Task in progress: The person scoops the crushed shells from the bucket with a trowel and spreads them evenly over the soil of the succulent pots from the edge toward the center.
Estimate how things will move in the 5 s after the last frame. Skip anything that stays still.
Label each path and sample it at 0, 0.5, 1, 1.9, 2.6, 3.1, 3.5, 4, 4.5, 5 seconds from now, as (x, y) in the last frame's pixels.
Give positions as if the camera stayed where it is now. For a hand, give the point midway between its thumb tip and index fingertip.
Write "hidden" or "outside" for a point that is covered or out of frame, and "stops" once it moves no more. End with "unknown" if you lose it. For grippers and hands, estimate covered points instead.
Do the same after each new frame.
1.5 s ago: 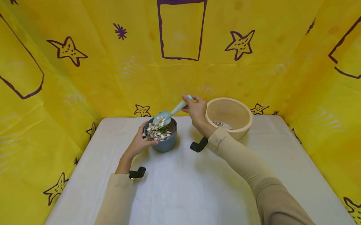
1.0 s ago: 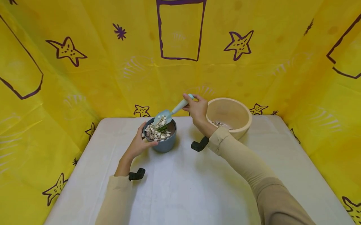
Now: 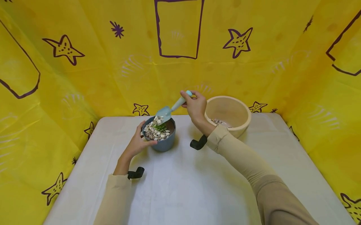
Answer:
light blue trowel: (173, 108) (174, 108) (174, 107) (174, 107) (171, 110) (171, 110) (168, 112) (172, 111) (180, 107) (189, 104)
right hand: (180, 91) (182, 91) (181, 90) (181, 90) (178, 94) (178, 93) (177, 95) (180, 93) (192, 88) (203, 84)

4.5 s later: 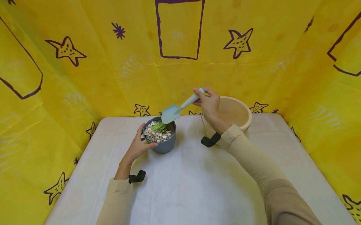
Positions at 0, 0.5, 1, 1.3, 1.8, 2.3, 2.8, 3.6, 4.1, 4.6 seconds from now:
light blue trowel: (181, 108) (189, 104) (197, 101) (201, 99) (209, 97) (216, 95) (226, 93) (235, 94) (236, 97) (235, 102)
left hand: (148, 133) (146, 127) (150, 118) (153, 114) (163, 113) (175, 112) (187, 114) (199, 118) (204, 117) (208, 116)
right hand: (193, 89) (204, 85) (214, 81) (220, 80) (228, 78) (238, 75) (250, 74) (259, 74) (253, 76) (243, 84)

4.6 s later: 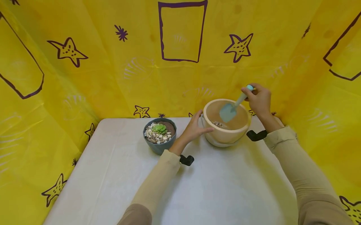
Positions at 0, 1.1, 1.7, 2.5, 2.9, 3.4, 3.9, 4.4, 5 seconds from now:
light blue trowel: (235, 105) (232, 114) (228, 117) (224, 118) (230, 114) (218, 117) (222, 119) stops
right hand: (243, 87) (230, 103) (223, 108) (221, 104) (231, 101) (216, 108) (221, 109) (223, 104) (228, 104)

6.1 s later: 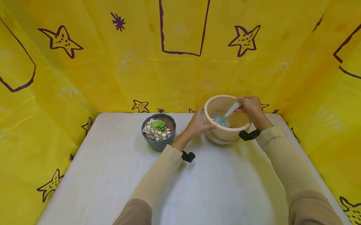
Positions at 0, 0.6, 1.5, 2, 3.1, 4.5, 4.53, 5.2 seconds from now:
light blue trowel: (226, 115) (228, 114) (233, 111) (238, 109) (241, 104) (223, 100) (222, 100) (210, 104)
right hand: (235, 99) (241, 98) (252, 96) (259, 97) (264, 92) (246, 86) (244, 86) (230, 89)

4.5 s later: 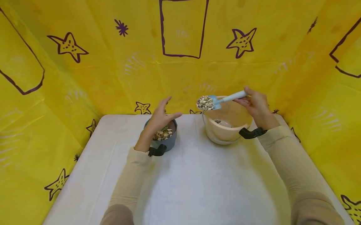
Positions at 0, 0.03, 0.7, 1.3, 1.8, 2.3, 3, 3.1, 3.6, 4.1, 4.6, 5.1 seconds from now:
light blue trowel: (222, 100) (221, 100) (209, 104) (202, 106) (196, 108) (192, 110) (190, 113) stops
left hand: (174, 104) (174, 104) (157, 109) (149, 117) (149, 123) (150, 127) (150, 129) unknown
right hand: (243, 86) (242, 87) (228, 90) (220, 93) (213, 92) (209, 95) (203, 97) (203, 97) (203, 94) stops

